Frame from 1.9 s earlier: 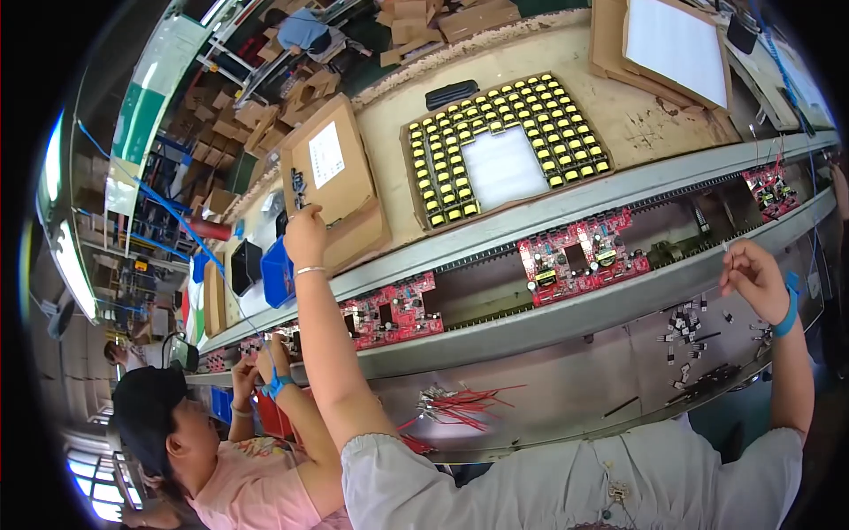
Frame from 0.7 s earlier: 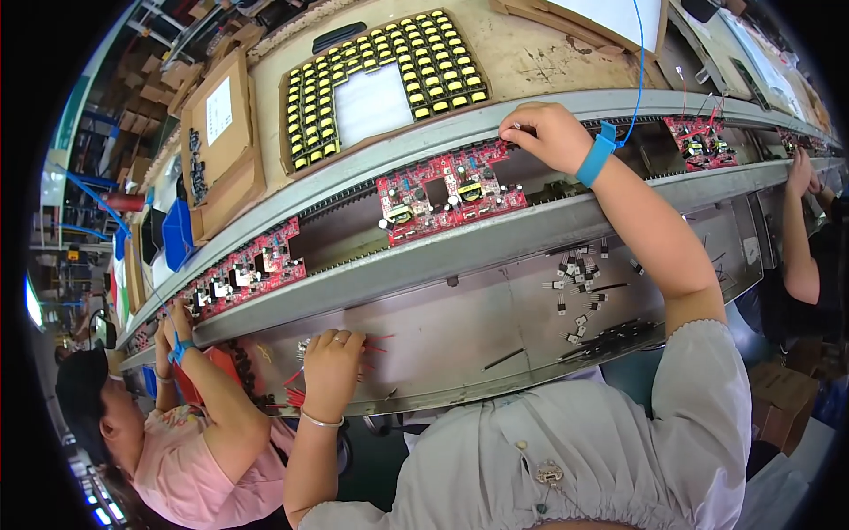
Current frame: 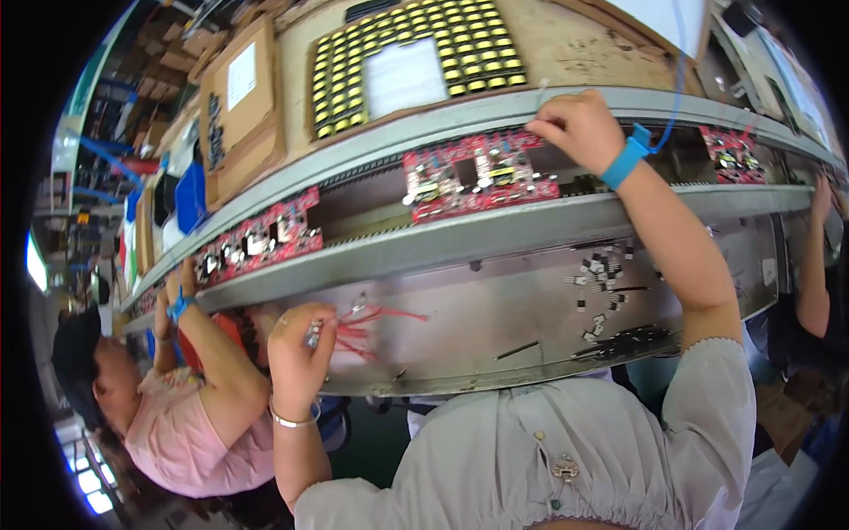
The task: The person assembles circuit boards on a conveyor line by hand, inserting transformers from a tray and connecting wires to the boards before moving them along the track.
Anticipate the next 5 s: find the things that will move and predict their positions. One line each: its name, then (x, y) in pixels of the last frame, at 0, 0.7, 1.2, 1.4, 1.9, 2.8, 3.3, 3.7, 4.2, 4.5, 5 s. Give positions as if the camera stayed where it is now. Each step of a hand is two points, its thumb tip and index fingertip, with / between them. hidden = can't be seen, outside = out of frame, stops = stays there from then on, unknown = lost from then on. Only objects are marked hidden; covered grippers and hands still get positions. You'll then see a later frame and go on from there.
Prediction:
black wire with connector: (540, 105) (555, 95) stops
red wire with connector: (318, 329) (315, 228) (440, 68) (443, 77) (450, 82) (485, 108) (527, 81) (512, 106) stops
left hand: (327, 324)/(327, 321) (336, 245)/(348, 233) (474, 108)/(484, 106) (489, 121)/(504, 119) (490, 124)/(501, 121) (463, 117)/(453, 116) (510, 122)/(519, 103) (437, 204)/(450, 187) (378, 310)/(382, 289) (386, 297)/(386, 287) (358, 292)/(356, 290)
right hand: (531, 126)/(546, 124) (585, 126)/(595, 132) (659, 254)/(670, 250) (656, 250)/(665, 245) (655, 252)/(664, 247) (651, 245)/(658, 242) (657, 246)/(664, 245) (632, 282)/(632, 270) (666, 286)/(667, 275) (709, 259)/(710, 245) (692, 275)/(695, 269)

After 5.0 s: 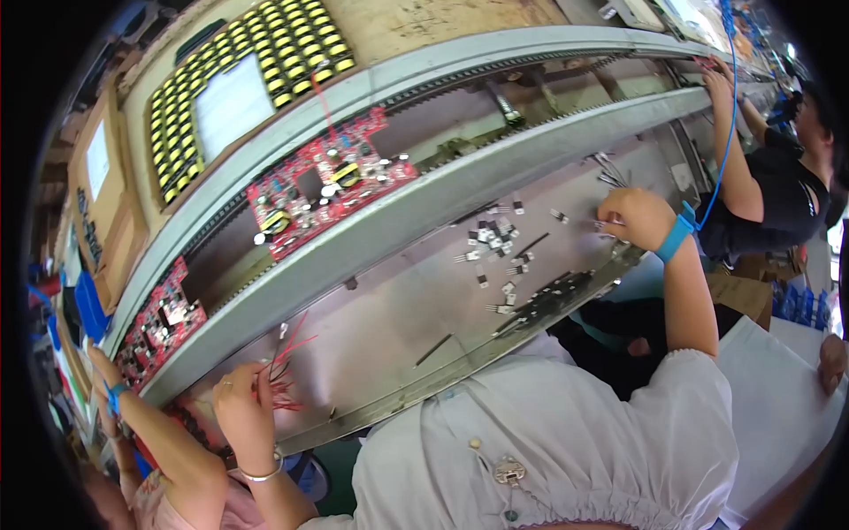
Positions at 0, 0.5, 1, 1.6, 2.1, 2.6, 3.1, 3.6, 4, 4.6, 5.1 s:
black wire with connector: (604, 221) (622, 255) (301, 130) (309, 121) (309, 128) (305, 139) (304, 145) (305, 138) (300, 114) stops
red wire with connector: (272, 372) (247, 400) (178, 212) (217, 164) (221, 165) (227, 166) (223, 168) (228, 164) (207, 172) (205, 127) (225, 177)
left hand: (260, 371)/(257, 369) (246, 403)/(248, 401) (174, 254)/(178, 222) (203, 197)/(214, 170) (209, 194)/(220, 167) (214, 192)/(227, 168) (213, 193)/(223, 170) (218, 190)/(228, 166) (207, 200)/(213, 173) (263, 191)/(262, 172) (266, 182)/(261, 173)
right hand: (612, 225)/(613, 218) (623, 250)/(630, 241) (296, 103)/(289, 96) (308, 108)/(305, 103) (309, 106)/(305, 100) (305, 127)/(300, 121) (308, 138)/(302, 131) (309, 138)/(300, 130) (280, 128)/(239, 73) (228, 167)/(230, 160) (335, 109)/(323, 103)

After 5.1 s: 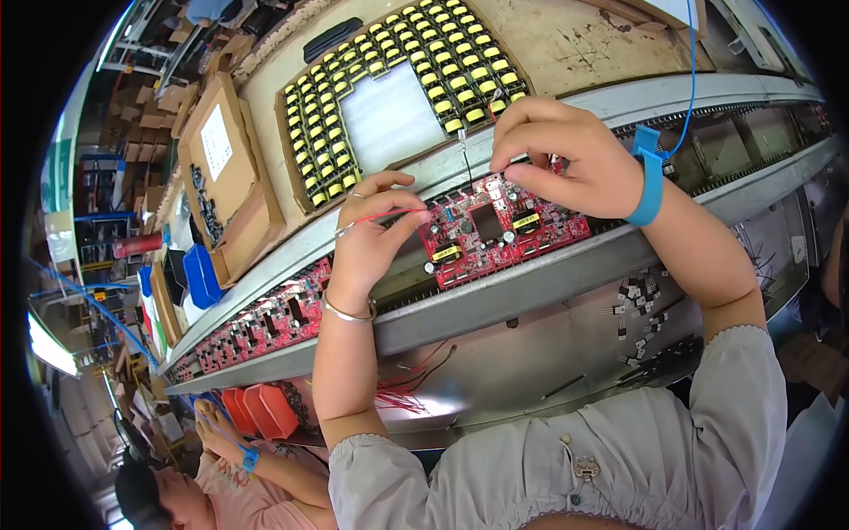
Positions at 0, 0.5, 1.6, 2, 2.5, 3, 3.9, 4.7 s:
red circuit board with yellow transformers: (501, 225) (501, 225) (537, 220) (673, 164) (757, 177) (720, 148) stops
red circuit board: (300, 305) (300, 305) (300, 305) (300, 328) (406, 281) (524, 224) (548, 208) (548, 208)
red circuit board: (252, 334) (252, 334) (253, 362) (253, 363) (309, 339) (392, 298) (406, 272) (406, 272)
red wire with connector: (389, 213) (392, 211) (487, 214) hidden hidden hidden hidden hidden
small black transistor: hidden hidden hidden hidden hidden hidden (607, 238) (582, 215)
small black transistor: hidden hidden hidden hidden hidden hidden (461, 408) (462, 388)
left hand: (424, 214)/(418, 206) (427, 215)/(421, 206) (264, 358)/(248, 344) (266, 359)/(243, 346) (352, 339)/(314, 309) (445, 314)/(412, 267) (456, 417)/(457, 408) (455, 393)/(457, 387)
right hand: (516, 173)/(503, 165) (511, 208)/(503, 205) (463, 343)/(419, 317) (621, 239)/(595, 204) (705, 274)/(695, 253) (597, 365)/(594, 358) (617, 248)/(612, 236) (590, 216)/(592, 213)

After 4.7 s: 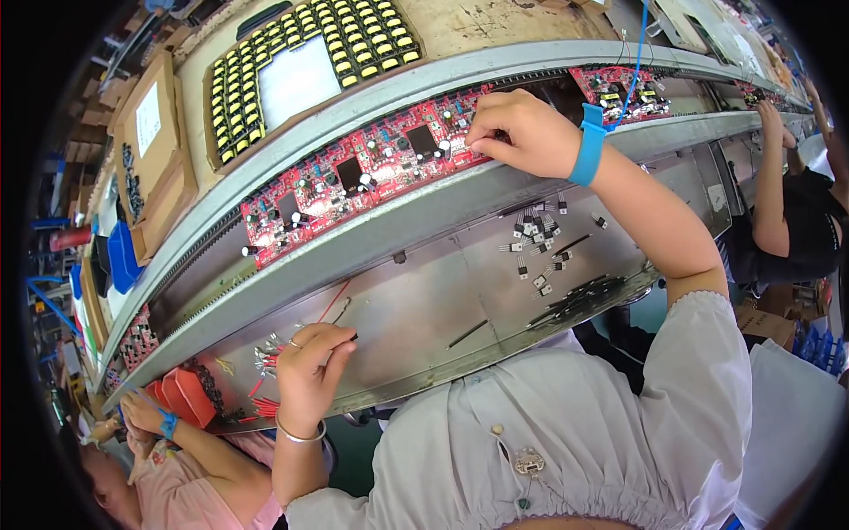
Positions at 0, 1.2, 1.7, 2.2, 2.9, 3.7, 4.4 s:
small black transistor: (354, 337) (369, 289) (374, 268) (375, 186) (386, 188) hidden hidden
small black transistor: hidden hidden hidden hidden (516, 259) (505, 264) (455, 154)
left hand: (348, 343)/(348, 334) (359, 300)/(355, 286) (361, 280)/(362, 269) (372, 190)/(367, 188) (383, 193)/(378, 193) (477, 312)/(491, 299) (481, 307)/(490, 288)
right hand: (477, 146)/(480, 144) (481, 145)/(486, 144) (473, 151)/(482, 147) (551, 267)/(537, 249) (538, 272)/(529, 261) (528, 275)/(512, 261) (470, 155)/(467, 151)

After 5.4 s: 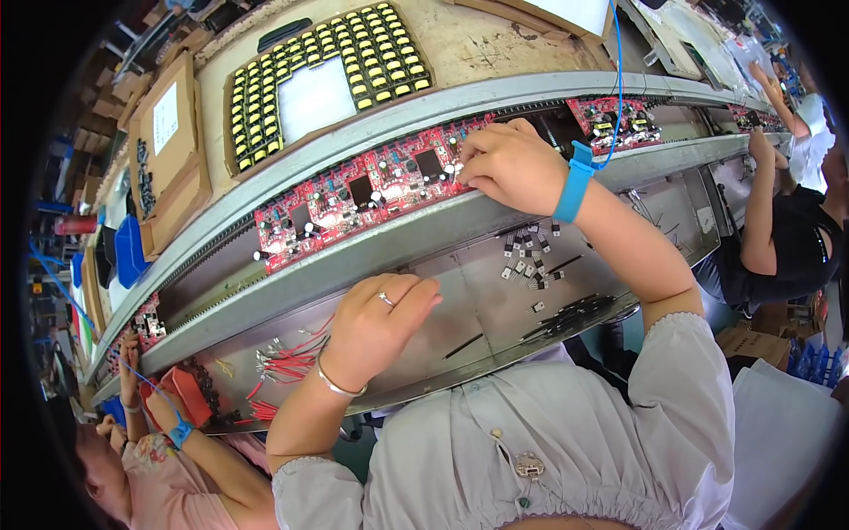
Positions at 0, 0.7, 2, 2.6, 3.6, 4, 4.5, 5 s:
small black transistor: (438, 293) (404, 263) (400, 189) (406, 188) hidden hidden hidden hidden
yellow and black transformer: hidden hidden hidden hidden hidden hidden (269, 83) (244, 96)
yellow and black transformer: hidden hidden hidden hidden hidden hidden (328, 50) (463, 118)
left hand: (433, 301)/(432, 287) (400, 258)/(380, 250) (396, 194)/(392, 192) (403, 196)/(401, 193) (265, 88)/(267, 70) (276, 79)/(274, 79) (258, 87)/(260, 86) (239, 95)/(240, 93)
right hand: (475, 183)/(470, 181) (505, 190)/(471, 174) (507, 201)/(494, 198) (507, 203)/(496, 200) (351, 83)/(334, 79) (312, 73)/(303, 60) (325, 61)/(310, 55) (481, 129)/(453, 110)

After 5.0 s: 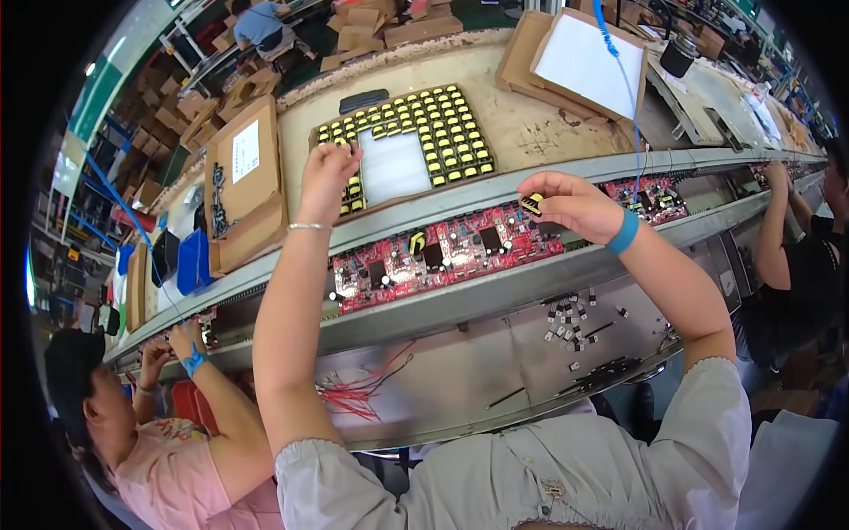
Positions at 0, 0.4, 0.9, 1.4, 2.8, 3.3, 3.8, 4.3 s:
yellow and black transformer: (352, 150) (334, 171) (341, 211) (343, 220) (358, 219) (420, 259) (424, 279) (431, 285)
yellow and black transformer: (532, 204) (548, 204) hidden hidden (498, 165) (537, 228) (526, 235) (529, 236)
yellow and black transformer: (417, 242) (417, 242) (437, 253) (438, 253) (382, 169) stops
left hand: (348, 148)/(347, 145) (321, 175)/(327, 154) (334, 217)/(335, 181) (342, 225)/(344, 194) (357, 226)/(355, 196) (424, 271)/(422, 243) (429, 292)/(427, 264) (435, 298)/(435, 269)
right hand: (545, 215)/(525, 196) (552, 196)/(543, 200) (441, 254)/(442, 238) (445, 257)/(449, 242) (500, 168)/(474, 159) (543, 236)/(523, 219) (536, 241)/(513, 228) (534, 245)/(516, 229)

